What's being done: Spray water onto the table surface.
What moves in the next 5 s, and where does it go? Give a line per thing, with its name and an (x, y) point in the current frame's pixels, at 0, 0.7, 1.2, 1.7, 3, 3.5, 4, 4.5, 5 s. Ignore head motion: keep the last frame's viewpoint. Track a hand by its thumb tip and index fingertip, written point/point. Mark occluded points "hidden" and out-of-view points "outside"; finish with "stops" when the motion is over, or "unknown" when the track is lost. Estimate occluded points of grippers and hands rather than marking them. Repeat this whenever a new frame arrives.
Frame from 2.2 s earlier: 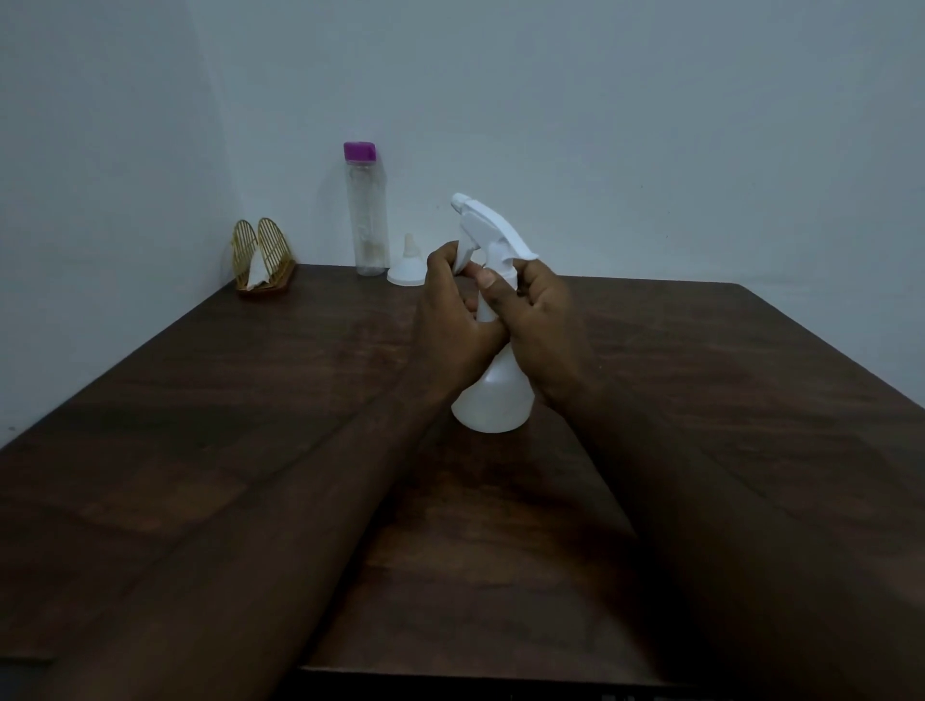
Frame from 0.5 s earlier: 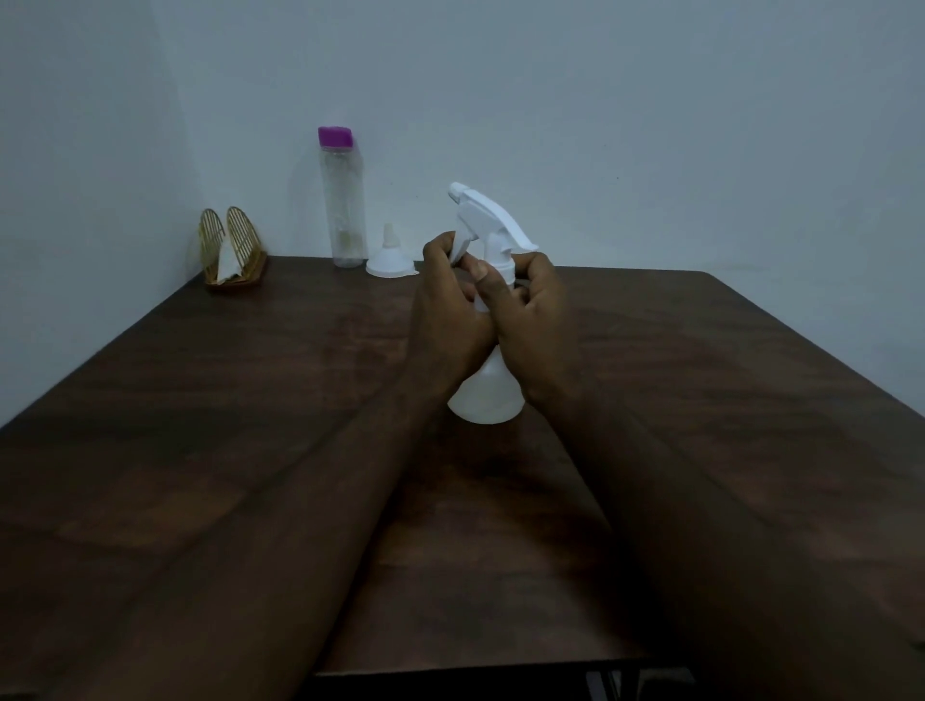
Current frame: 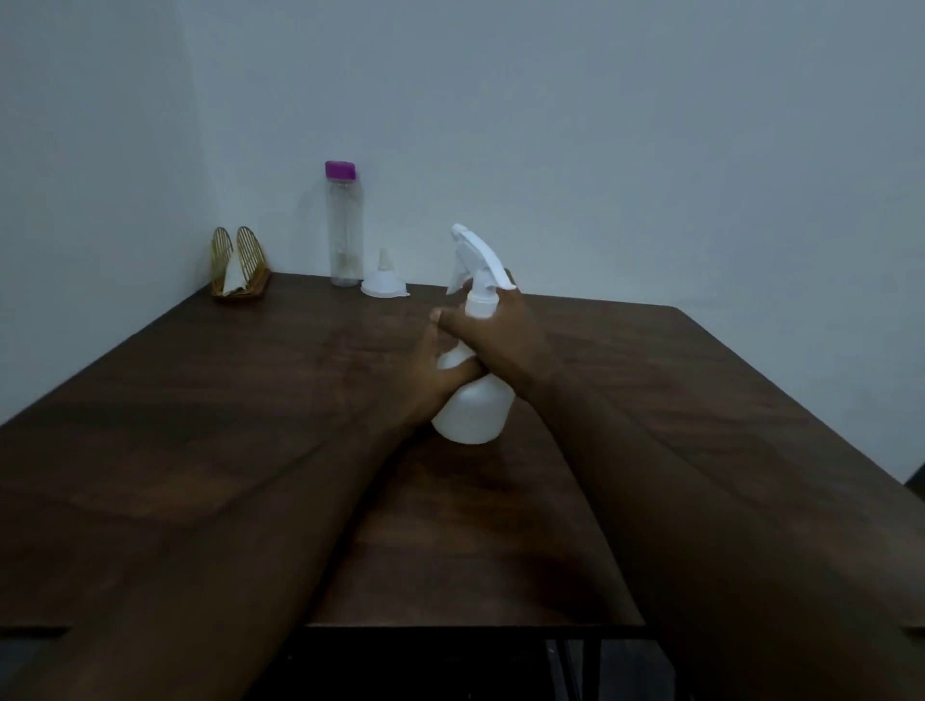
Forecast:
white translucent spray bottle: (537, 403) (706, 508) (745, 614) (704, 668) (722, 636) (715, 632) (718, 633) stops

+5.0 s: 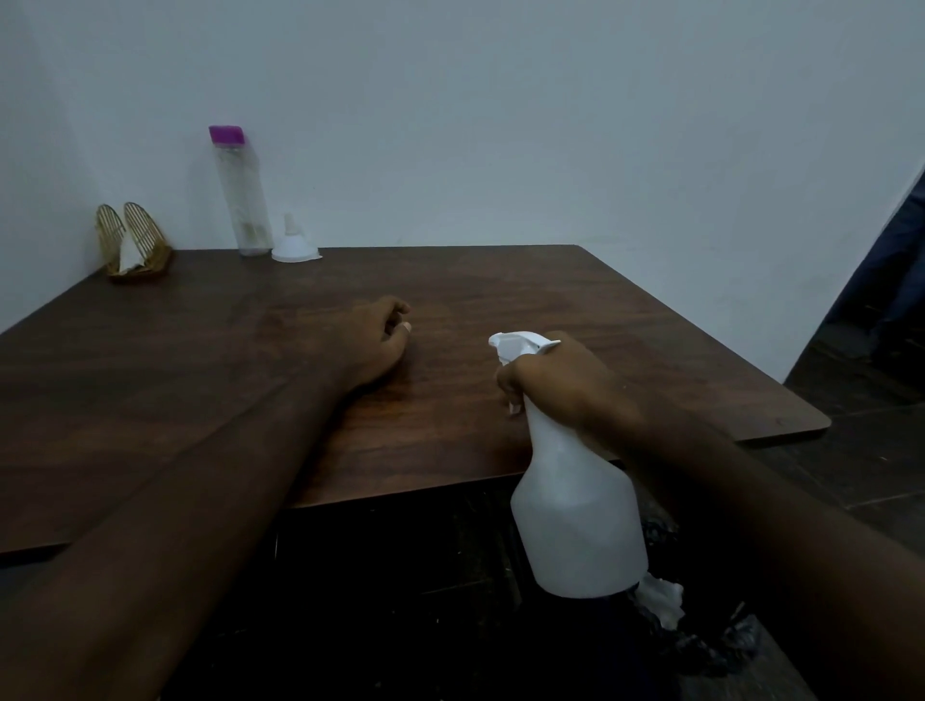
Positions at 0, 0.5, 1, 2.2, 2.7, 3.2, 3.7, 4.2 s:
white translucent spray bottle: (567, 474) (571, 471) (576, 477) (589, 489) (587, 488) (591, 493) (586, 486) (592, 491)
right hand: (507, 390)/(487, 360) (521, 391)/(499, 375) (523, 394)/(508, 377) (538, 406)/(524, 391) (542, 408)/(536, 403) (534, 414)/(528, 403) (540, 403)/(533, 395) (537, 412)/(528, 398)

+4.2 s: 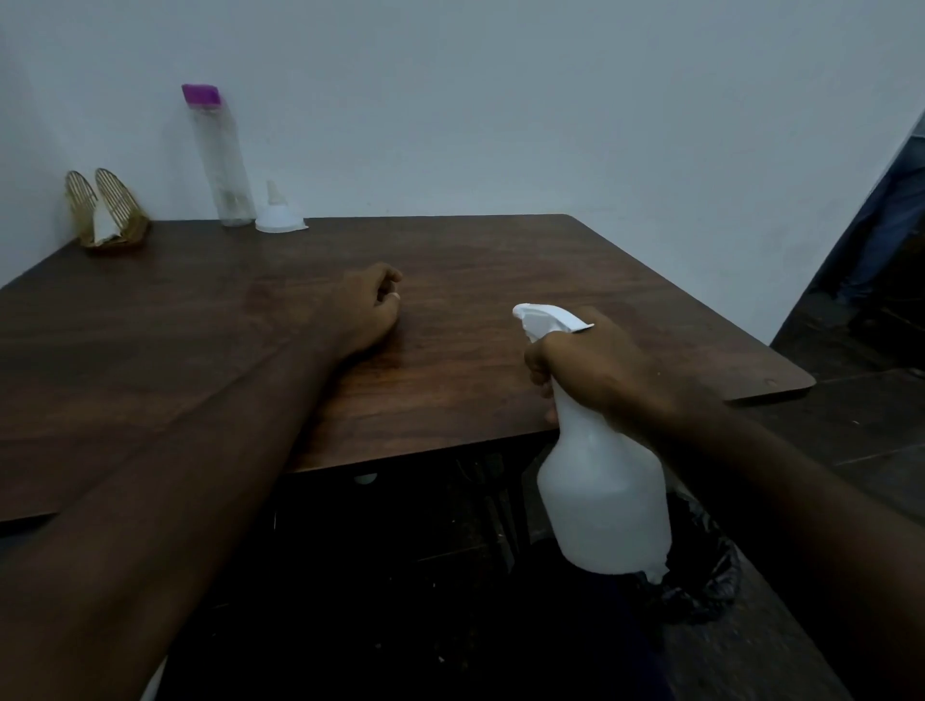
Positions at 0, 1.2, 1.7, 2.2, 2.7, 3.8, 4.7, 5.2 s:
white translucent spray bottle: (593, 449) (607, 462) (610, 468) (609, 470) (612, 474) (613, 479) (585, 502) (594, 534)
right hand: (539, 374)/(528, 363) (548, 383)/(533, 367) (551, 390)/(536, 376) (549, 391)/(538, 372) (553, 394)/(543, 369) (554, 403)/(542, 361) (546, 421)/(525, 404) (544, 441)/(526, 414)

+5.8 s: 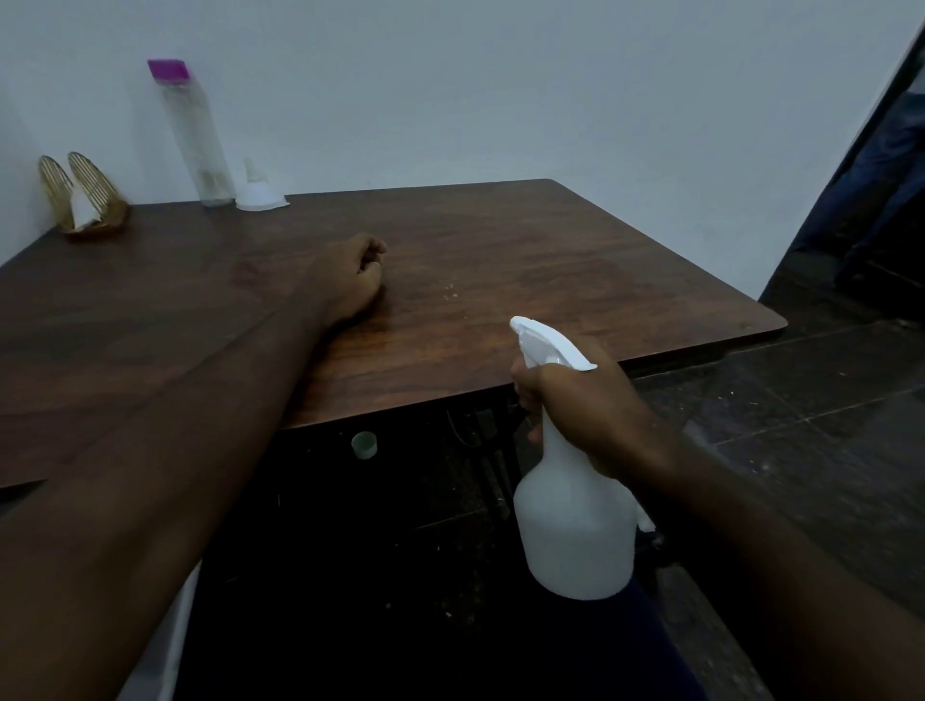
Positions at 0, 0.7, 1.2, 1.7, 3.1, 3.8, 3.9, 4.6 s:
white translucent spray bottle: (568, 468) (561, 466) (563, 457) (563, 456) (579, 469) (581, 472) (576, 453) (415, 219)
left hand: (372, 261)/(382, 247) (369, 264)/(381, 253) (369, 262)/(381, 251) (367, 264)/(381, 253) (370, 261)/(384, 250) (368, 262)/(383, 251) (369, 262)/(385, 251) (345, 230)/(362, 231)
right hand: (520, 382)/(507, 356) (514, 382)/(510, 349) (519, 375)/(505, 359) (519, 379)/(503, 368) (523, 385)/(512, 345) (524, 386)/(508, 355) (522, 378)/(501, 343) (384, 164)/(371, 136)

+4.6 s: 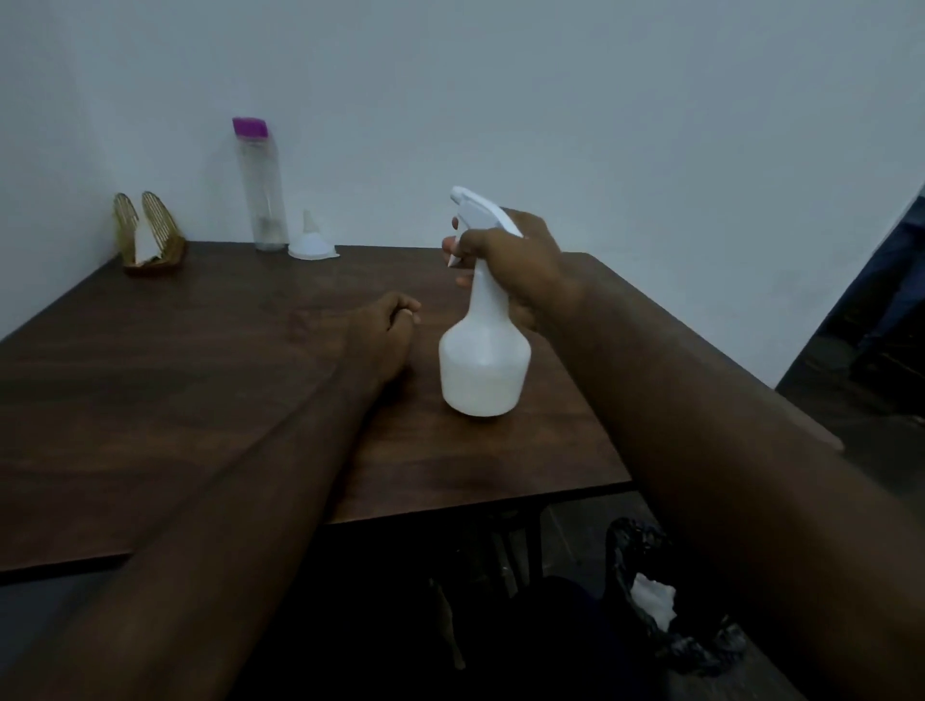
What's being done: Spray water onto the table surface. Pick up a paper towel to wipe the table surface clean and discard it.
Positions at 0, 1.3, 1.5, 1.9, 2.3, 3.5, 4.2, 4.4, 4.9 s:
white translucent spray bottle: (487, 318) (392, 197) (378, 196) (364, 208) stops
white paper towel: (146, 244) (146, 244) (146, 244) (146, 244) (146, 244) (146, 244) (142, 234) (138, 232) (198, 253)
left hand: (405, 308)/(420, 309) (332, 271)/(330, 297) (334, 264)/(337, 287) (335, 265)/(345, 286) (335, 267)/(342, 291) (159, 253)/(168, 265) (118, 267)/(129, 272) (117, 267)/(125, 267) (98, 208)/(151, 231)
right hand: (462, 263)/(452, 234) (379, 195)/(388, 190) (367, 193)/(377, 183) (360, 201)/(368, 191) (356, 200)/(364, 188) (217, 228)/(233, 239) (137, 255)/(147, 246) (133, 243)/(145, 246) (216, 199)/(205, 206)

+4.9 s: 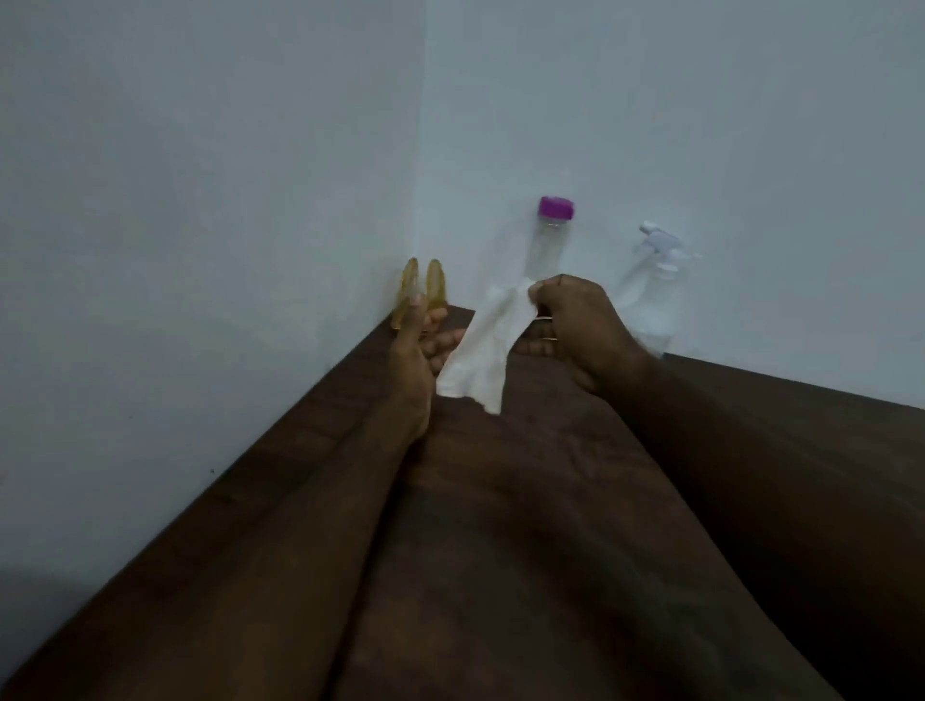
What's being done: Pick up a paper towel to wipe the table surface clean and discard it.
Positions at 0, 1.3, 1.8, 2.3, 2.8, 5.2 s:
white paper towel: (486, 347) outside outside outside (872, 632) (716, 408)
left hand: (421, 294)/(450, 316) (839, 566)/(800, 569) (816, 520)/(793, 546) (839, 539)/(810, 566) (746, 480)/(744, 511) (709, 417)/(718, 440)
right hand: (533, 299)/(517, 303) outside outside/(793, 680) outside (833, 662)/(814, 576) (691, 404)/(695, 387)

